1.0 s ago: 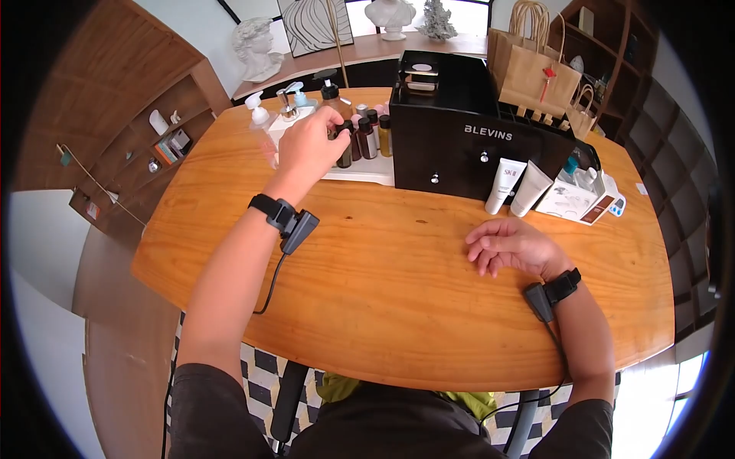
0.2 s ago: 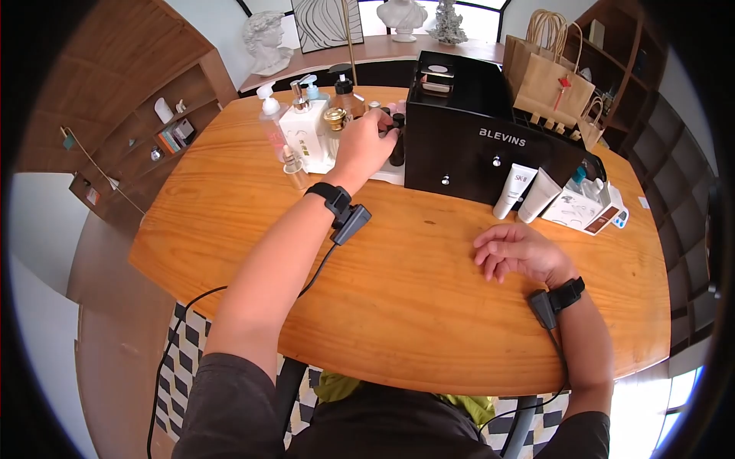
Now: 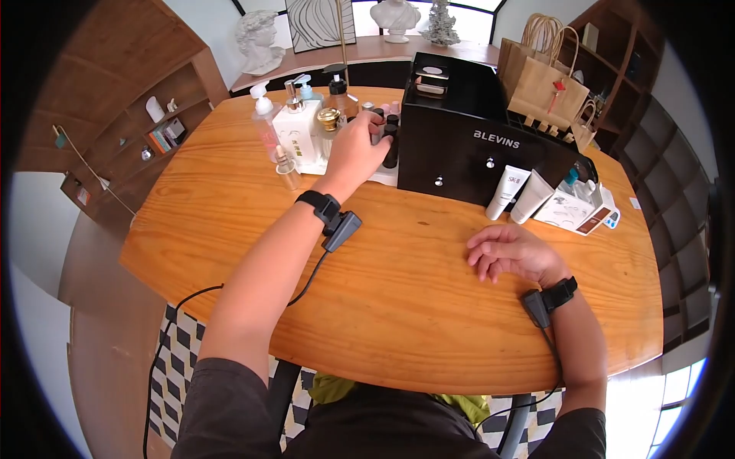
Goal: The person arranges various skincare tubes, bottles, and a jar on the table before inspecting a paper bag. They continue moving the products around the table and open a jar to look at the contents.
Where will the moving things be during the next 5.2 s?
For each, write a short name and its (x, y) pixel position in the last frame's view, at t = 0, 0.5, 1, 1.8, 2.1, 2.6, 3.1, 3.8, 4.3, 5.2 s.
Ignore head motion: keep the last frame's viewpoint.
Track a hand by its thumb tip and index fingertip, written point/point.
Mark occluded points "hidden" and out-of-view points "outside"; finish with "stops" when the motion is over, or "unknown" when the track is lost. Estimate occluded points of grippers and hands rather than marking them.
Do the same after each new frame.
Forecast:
white SK-II tube: (506, 192) (506, 192) (503, 192) (357, 143) (351, 139) stops
pale beige tube: (532, 196) (532, 196) (532, 196) (532, 196) (532, 196) (532, 196) (532, 196) (528, 200) (521, 207) (516, 207)
left hand: (388, 137)/(378, 124) (360, 191)/(358, 193) (350, 208)/(350, 212) (341, 206)/(343, 210) stops
right hand: (485, 245)/(472, 248) (521, 194)/(521, 193) (516, 185)/(515, 169) (359, 125)/(365, 116) (354, 113)/(354, 110) (352, 116)/(361, 111) (441, 89)/(458, 87) (535, 191)/(540, 179) (535, 198)/(530, 187) (531, 195)/(525, 184)

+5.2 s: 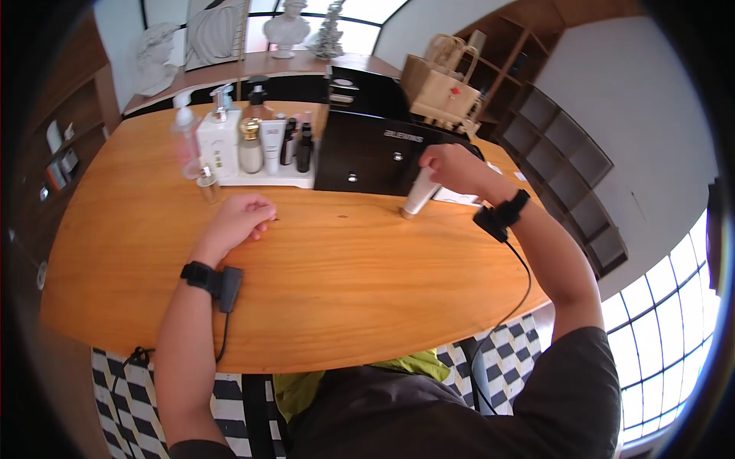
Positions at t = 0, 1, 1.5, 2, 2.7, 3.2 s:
pale beige tube: (420, 190) (288, 143) (286, 146) stops
right hand: (436, 177)/(429, 169) (300, 114)/(300, 112) (300, 115)/(299, 111) (293, 130)/(294, 117) (272, 121)/(275, 119) (282, 132)/(281, 116)

